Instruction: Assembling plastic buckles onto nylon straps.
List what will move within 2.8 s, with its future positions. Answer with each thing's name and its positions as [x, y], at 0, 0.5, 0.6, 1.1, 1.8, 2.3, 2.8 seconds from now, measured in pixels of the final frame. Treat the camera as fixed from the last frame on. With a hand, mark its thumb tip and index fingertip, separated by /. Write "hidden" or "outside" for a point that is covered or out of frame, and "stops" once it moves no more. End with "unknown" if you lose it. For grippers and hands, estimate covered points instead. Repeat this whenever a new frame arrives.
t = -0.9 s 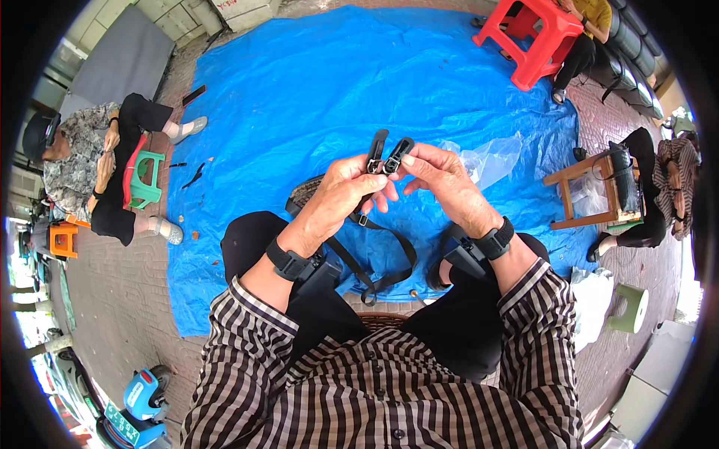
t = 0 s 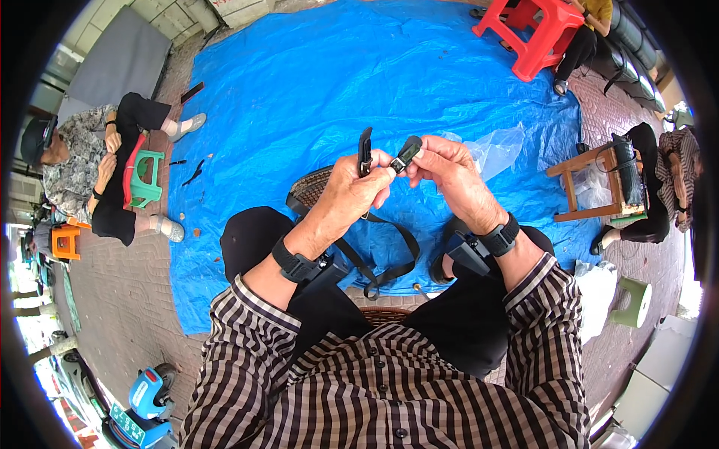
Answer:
left hand: [392, 169]/[401, 174] [388, 169]/[398, 175] [388, 170]/[397, 176] [392, 168]/[396, 176] [398, 175]/[393, 162] [425, 186]/[409, 172] [422, 177]/[405, 161]
right hand: [418, 148]/[412, 163] [428, 136]/[418, 136] [432, 134]/[424, 134] [421, 139]/[416, 140] [418, 149]/[414, 160] [437, 161]/[424, 165] [428, 153]/[408, 158]

